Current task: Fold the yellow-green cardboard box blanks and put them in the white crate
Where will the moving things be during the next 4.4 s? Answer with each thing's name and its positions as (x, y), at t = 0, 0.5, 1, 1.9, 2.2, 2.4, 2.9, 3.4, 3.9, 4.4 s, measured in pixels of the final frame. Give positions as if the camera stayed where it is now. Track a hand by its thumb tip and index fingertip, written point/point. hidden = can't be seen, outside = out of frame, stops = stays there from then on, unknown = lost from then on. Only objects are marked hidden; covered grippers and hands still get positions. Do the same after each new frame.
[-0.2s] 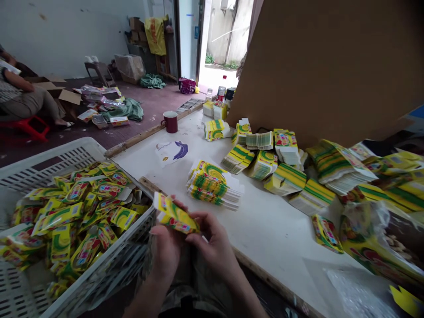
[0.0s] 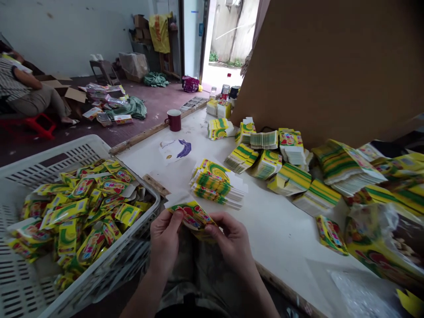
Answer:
yellow-green cardboard box: (189, 214) (206, 231) (198, 231) (119, 187) stops
yellow-green cardboard box: hidden hidden (217, 176) (219, 175) (215, 172) (214, 172) (178, 222) (196, 224) (209, 244) (204, 224)
left hand: (177, 209)/(181, 205) (208, 246)/(201, 213) (208, 243)/(205, 216) (139, 199)/(149, 198) (170, 201)/(170, 198) (184, 210)/(186, 199) (160, 220)/(189, 204) (200, 247)/(189, 200) (205, 252)/(212, 222) (199, 236)/(196, 211)
right hand: (208, 223)/(204, 219) (221, 226)/(233, 198) (201, 244)/(200, 210) (228, 188)/(234, 174) (226, 182)/(224, 170) (224, 189)/(227, 173) (184, 247)/(190, 219) (212, 234)/(196, 227) (213, 228)/(199, 212) (216, 230)/(209, 208)

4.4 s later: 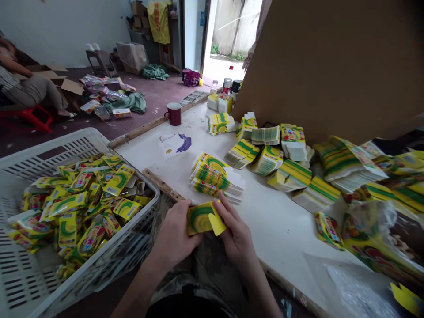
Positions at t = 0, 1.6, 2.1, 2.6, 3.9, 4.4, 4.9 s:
yellow-green cardboard box: (204, 218) (110, 206) stops
yellow-green cardboard box: (216, 170) (170, 216) (203, 217) (213, 224) (125, 186) (123, 193) (123, 193)
yellow-green cardboard box: hidden hidden hidden (217, 169) (218, 169) (203, 177) (186, 207)
right hand: (216, 224)/(209, 203) (180, 244)/(186, 217) (217, 224)/(202, 223) (214, 210)/(206, 198) (226, 177)/(230, 165) (215, 191)/(219, 170) (193, 224)/(193, 210)

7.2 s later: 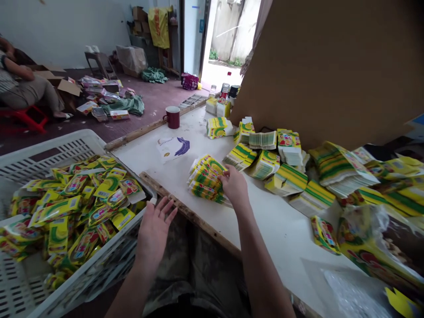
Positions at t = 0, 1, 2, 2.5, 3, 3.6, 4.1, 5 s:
yellow-green cardboard box: (213, 170) (213, 172) (178, 210) (162, 211) (194, 207) (207, 219) (197, 229) (135, 188)
left hand: (148, 199)/(158, 198) (197, 209)/(197, 206) unknown
right hand: (223, 175)/(224, 166) (220, 176)/(220, 164) (197, 216)/(200, 204) (178, 245)/(183, 214) (213, 214)/(206, 212) (214, 212)/(213, 194) (202, 235)/(194, 213) (222, 179)/(226, 169)

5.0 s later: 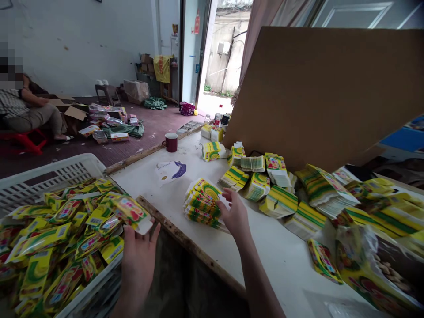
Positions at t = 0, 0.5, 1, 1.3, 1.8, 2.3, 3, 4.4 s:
yellow-green cardboard box: (132, 214) (111, 212) stops
yellow-green cardboard box: (211, 194) (198, 201) (178, 235) (194, 243) (200, 257) (201, 252) (196, 256) (71, 248)
left hand: (132, 223)/(142, 220) (167, 235)/(174, 219) unknown
right hand: (218, 203)/(221, 193) (205, 216)/(211, 198) (187, 251)/(187, 238) (212, 247)/(202, 245) (210, 245)/(205, 223) (201, 241)/(194, 222) (202, 268)/(193, 259) (212, 238)/(209, 232)

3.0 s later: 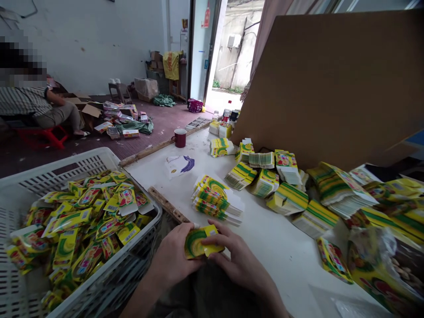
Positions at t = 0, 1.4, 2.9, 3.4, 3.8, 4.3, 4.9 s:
yellow-green cardboard box: (203, 242) (94, 226) stops
yellow-green cardboard box: hidden (205, 217) (194, 226) (210, 239) (221, 246) (204, 229) (161, 207)
left hand: (202, 257)/(198, 229) (187, 216)/(186, 211) (188, 223)/(190, 221) (215, 262)/(210, 224) (217, 261)/(218, 232) (198, 245)/(200, 224) (166, 219)/(168, 207)
right hand: (208, 253)/(201, 245) (218, 228)/(215, 222) (206, 235)/(202, 236) (219, 240)/(230, 213) (216, 236)/(207, 219) (212, 239)/(207, 217) (216, 217)/(222, 196)

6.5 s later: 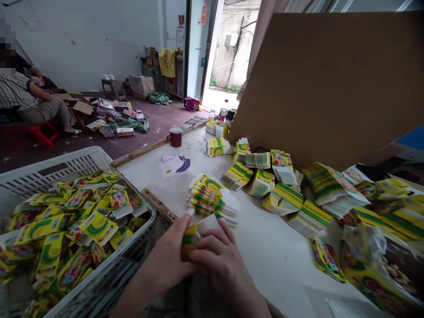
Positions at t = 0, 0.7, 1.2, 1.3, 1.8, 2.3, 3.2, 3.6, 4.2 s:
yellow-green cardboard box: (197, 236) (199, 254) (196, 244) (197, 242) (120, 212) (129, 223) stops
yellow-green cardboard box: hidden (214, 192) (214, 192) (214, 192) (210, 189) (213, 188) (179, 219) (182, 224) (199, 243)
left hand: (198, 261)/(192, 217) (204, 265)/(201, 231) (197, 260)/(194, 230) (200, 256)/(195, 228) (151, 217)/(162, 216) (182, 220)/(186, 216) (170, 212)/(183, 205) (170, 220)/(183, 213) (206, 265)/(204, 230)
right hand: (201, 251)/(191, 248) (199, 256)/(197, 225) (207, 251)/(198, 245) (206, 246)/(201, 235) (215, 199)/(218, 184) (216, 197)/(221, 187) (193, 244)/(195, 218) (185, 248)/(191, 227) (205, 253)/(202, 230)

